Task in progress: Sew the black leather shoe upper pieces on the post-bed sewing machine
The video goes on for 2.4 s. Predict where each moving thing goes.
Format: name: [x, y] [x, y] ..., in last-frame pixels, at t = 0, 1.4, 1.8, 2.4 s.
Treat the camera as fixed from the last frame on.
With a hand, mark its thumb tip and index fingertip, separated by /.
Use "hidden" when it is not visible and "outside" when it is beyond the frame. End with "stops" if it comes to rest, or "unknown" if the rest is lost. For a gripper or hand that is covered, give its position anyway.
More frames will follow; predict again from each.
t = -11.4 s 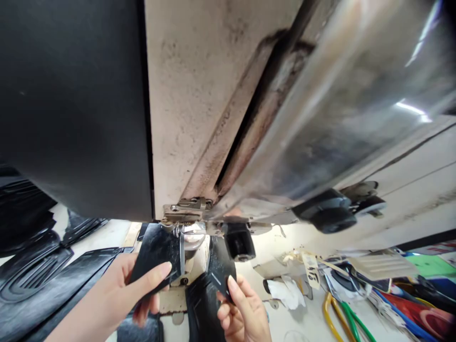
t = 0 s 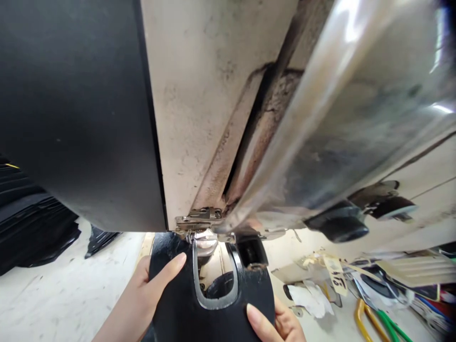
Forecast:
black leather shoe upper piece: [210, 318] [190, 288] [198, 280] [181, 276]
left hand: [187, 247]/[188, 251] [178, 277]/[162, 302] [193, 262]/[171, 300] [202, 284]/[183, 328]

